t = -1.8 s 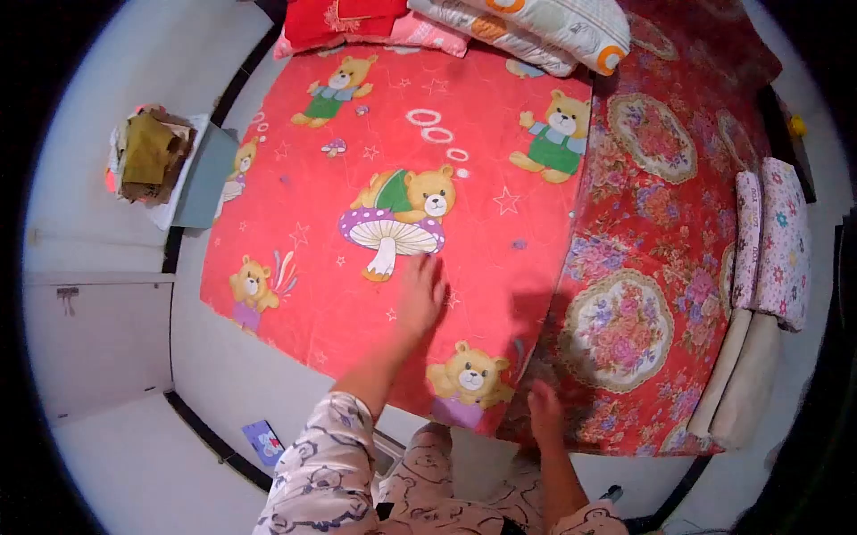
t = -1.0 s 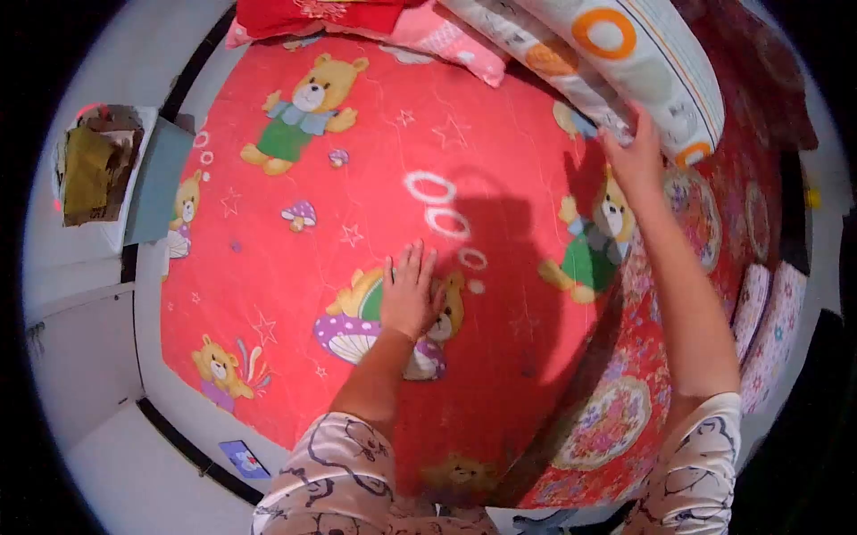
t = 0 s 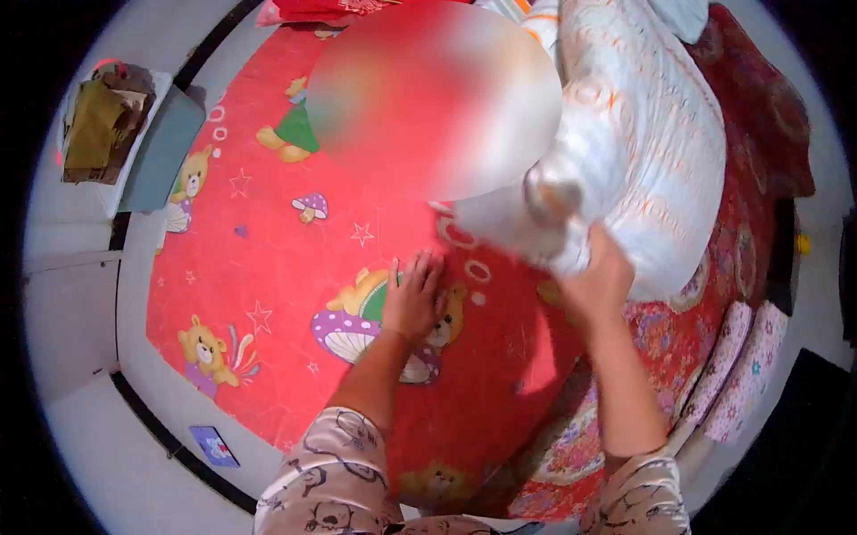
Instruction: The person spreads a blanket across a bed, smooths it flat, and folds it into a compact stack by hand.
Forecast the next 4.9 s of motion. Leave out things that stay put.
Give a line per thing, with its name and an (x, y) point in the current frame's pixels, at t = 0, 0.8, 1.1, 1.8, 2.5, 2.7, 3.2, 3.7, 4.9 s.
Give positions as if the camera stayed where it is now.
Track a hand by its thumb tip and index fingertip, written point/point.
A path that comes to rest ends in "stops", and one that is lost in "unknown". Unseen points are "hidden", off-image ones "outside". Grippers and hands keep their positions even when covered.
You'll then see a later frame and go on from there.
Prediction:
white quilt with circles and stripes: (616, 160) (486, 413) (479, 424) (495, 453) (492, 471) (483, 479) (397, 485) outside outside
left hand: (444, 291)/(440, 257) (335, 340)/(349, 318) (377, 359)/(364, 348) (402, 491)/(387, 487) (323, 423)/(295, 406) (325, 412)/(315, 391) (332, 485)/(329, 464) (274, 468)/(283, 468) unknown
right hand: (555, 245)/(578, 235) outside (481, 514)/(490, 508) (583, 504)/(610, 500) (445, 511)/(471, 485) (446, 511)/(474, 485) (347, 490)/(401, 495) (380, 502)/(415, 494) (412, 503)/(421, 486)

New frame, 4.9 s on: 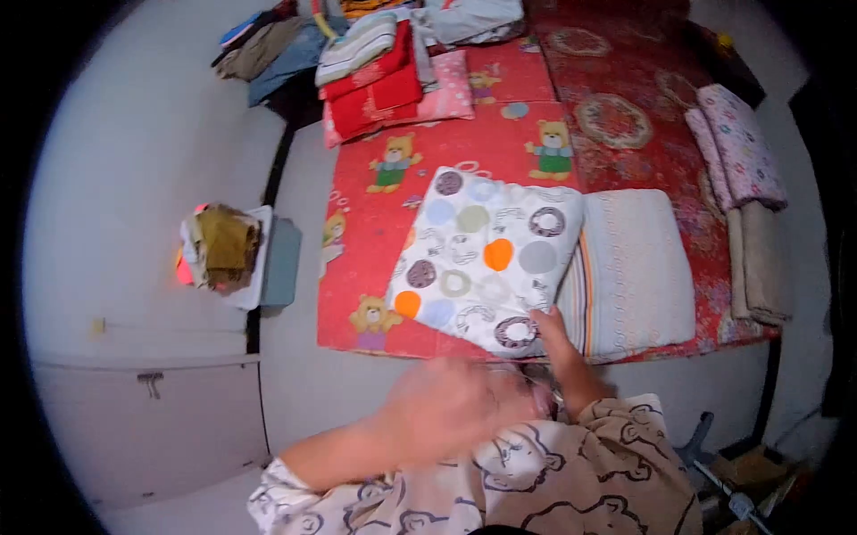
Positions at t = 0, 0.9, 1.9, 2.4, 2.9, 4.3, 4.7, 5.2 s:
white quilt with circles and stripes: (529, 265) (522, 268) (522, 276) (438, 301) (347, 280) (402, 303) (371, 306) (364, 279)
left hand: (499, 425)/(516, 400) (434, 279)/(440, 271) (513, 372)/(522, 355) (369, 315)/(392, 304) (263, 266)/(277, 250) (362, 383)/(370, 370) (304, 320)/(332, 308) (282, 206)/(291, 197)
right hand: (529, 309)/(533, 302) (588, 312)/(595, 296) (488, 322)/(500, 302) (448, 377)/(446, 357) (338, 357)/(335, 339) (397, 348)/(405, 335) (346, 380)/(339, 357) (337, 379)/(343, 352)

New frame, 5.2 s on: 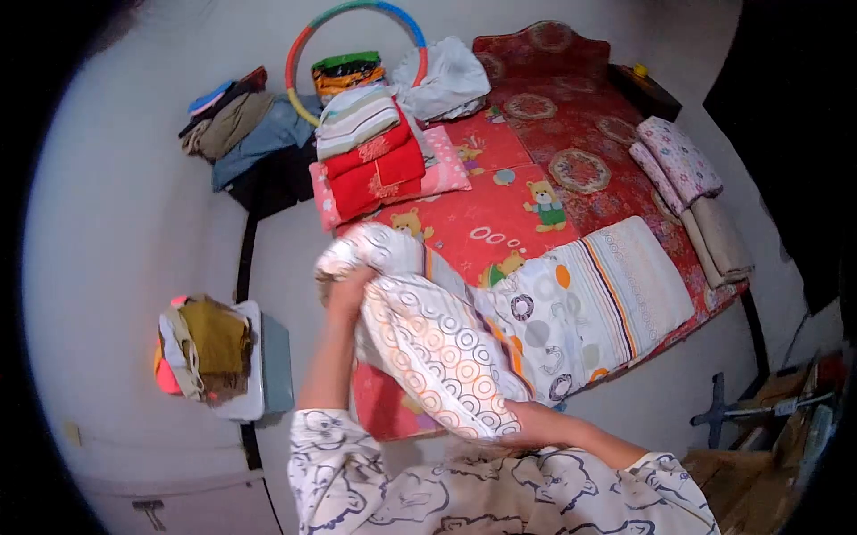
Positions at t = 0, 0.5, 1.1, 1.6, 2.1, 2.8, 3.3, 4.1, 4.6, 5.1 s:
white quilt with circles and stripes: (509, 321) (483, 292) (492, 314) (483, 308) (508, 291) (570, 296) (575, 293) (597, 299) (582, 298) (552, 313)
left hand: (370, 267)/(371, 260) (332, 285)/(349, 286) (437, 395)/(433, 377) (312, 363)/(335, 339) (390, 349)/(401, 342) (514, 340)/(508, 330) (481, 360)/(464, 338) (511, 335)/(500, 320) (571, 342)/(553, 301) (566, 355)/(563, 342)
right hand: (502, 435)/(490, 408) (437, 355)/(431, 346) (394, 332)/(386, 330) (543, 367)/(528, 387) (527, 286)/(523, 283) (574, 338)/(555, 338) (622, 280)/(616, 280) (664, 330)/(639, 336) (548, 337)/(549, 320) (620, 346)/(614, 347)

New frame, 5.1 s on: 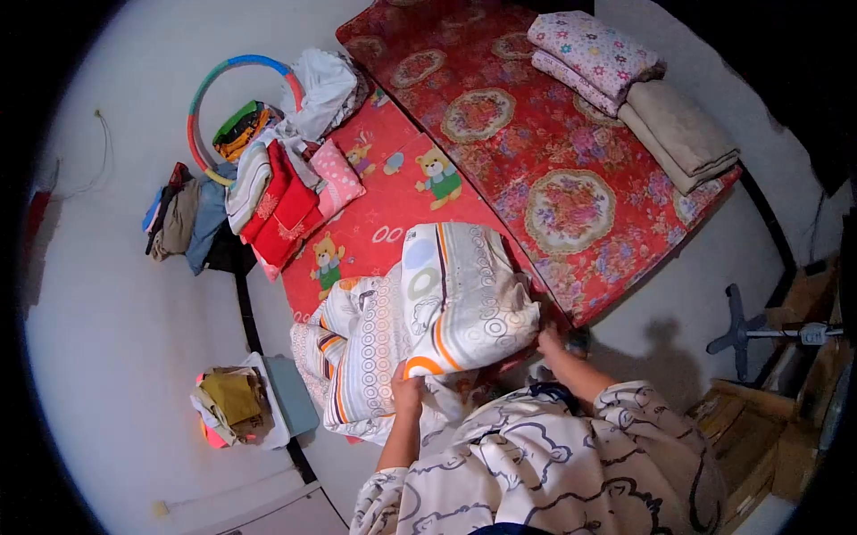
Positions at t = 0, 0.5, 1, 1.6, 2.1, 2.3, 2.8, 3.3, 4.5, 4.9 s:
white quilt with circles and stripes: (415, 321) (478, 260) (474, 290) (479, 303) (447, 315) (436, 321) (443, 327) (447, 313) (520, 146) (506, 196)
left hand: (423, 369)/(420, 354) (513, 260)/(509, 240) (539, 283)/(535, 285) (549, 322)/(539, 286) (512, 311)/(507, 287) (521, 340)/(516, 296) (616, 339)/(632, 312) (495, 175)/(482, 146) (344, 26)/(350, 23) (479, 138)/(455, 117)
right hand: (533, 322)/(531, 322) (525, 142)/(515, 141) (589, 287)/(583, 280) (639, 276)/(632, 269) (570, 315)/(553, 306) (546, 388)/(526, 384) (567, 248)/(564, 255) (675, 284)/(612, 268) (595, 24)/(590, 22) (529, 89)/(535, 60)

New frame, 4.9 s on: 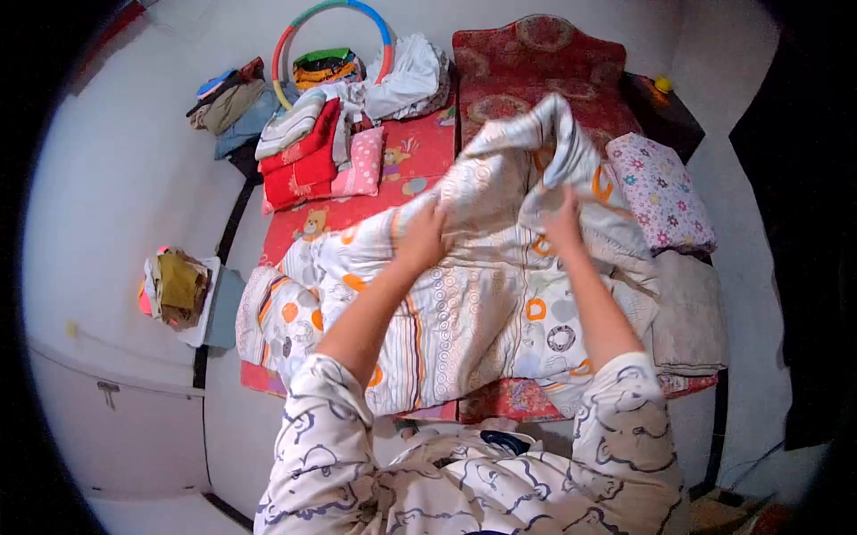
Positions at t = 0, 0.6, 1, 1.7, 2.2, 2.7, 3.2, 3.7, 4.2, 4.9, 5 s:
white quilt with circles and stripes: (462, 288) (460, 304) (463, 303) (468, 306) (439, 312) (400, 313) (349, 308) (336, 314) (361, 319) (378, 328) (378, 327)
left hand: (453, 234)/(445, 203) (405, 419)/(401, 410) (447, 434)/(444, 425) (429, 329)/(414, 319) (451, 379)/(449, 364) (367, 367)/(360, 350) (364, 356)/(364, 347) (368, 358)/(368, 351) (342, 297)/(336, 282) (314, 388)/(306, 372) (315, 383)/(307, 367)
right hand: (542, 210)/(569, 185) (547, 386)/(546, 391) (571, 370)/(561, 370) (675, 346)/(667, 339) (466, 394)/(469, 366) (484, 376)/(495, 359) (336, 251)/(342, 226) (361, 365)/(366, 353) (377, 378)/(381, 369) (390, 322)/(412, 310) (398, 325)/(416, 317)

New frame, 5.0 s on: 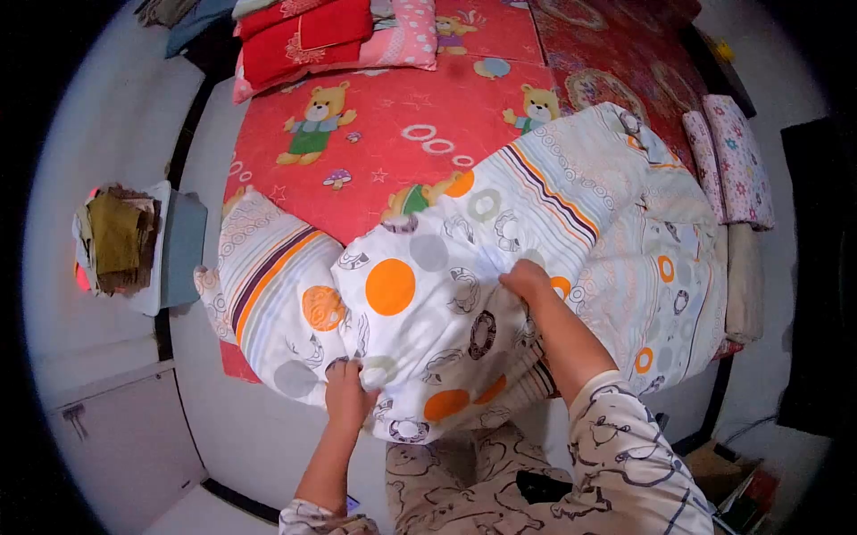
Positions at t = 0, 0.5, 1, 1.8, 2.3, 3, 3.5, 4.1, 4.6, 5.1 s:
white quilt with circles and stripes: (475, 281) (382, 222) (380, 215) (337, 207) (352, 193) (354, 169) (356, 226) (386, 245) (407, 252) (385, 232)
left hand: (377, 386)/(361, 363) (265, 144)/(259, 132) (305, 276)/(306, 254) (217, 173)/(216, 172) (316, 200)/(301, 173) (309, 190)/(301, 164) (348, 277)/(349, 237) (351, 272)/(345, 233) (387, 362)/(391, 332) (370, 337)/(368, 318)
right hand: (500, 275)/(520, 261) (557, 55)/(542, 53) (401, 283)/(399, 233) (404, 197)/(407, 167) (375, 202)/(397, 163) (378, 177)/(394, 142) (378, 154)/(398, 134) (400, 332)/(412, 294) (403, 334)/(414, 296) (536, 301)/(530, 276)

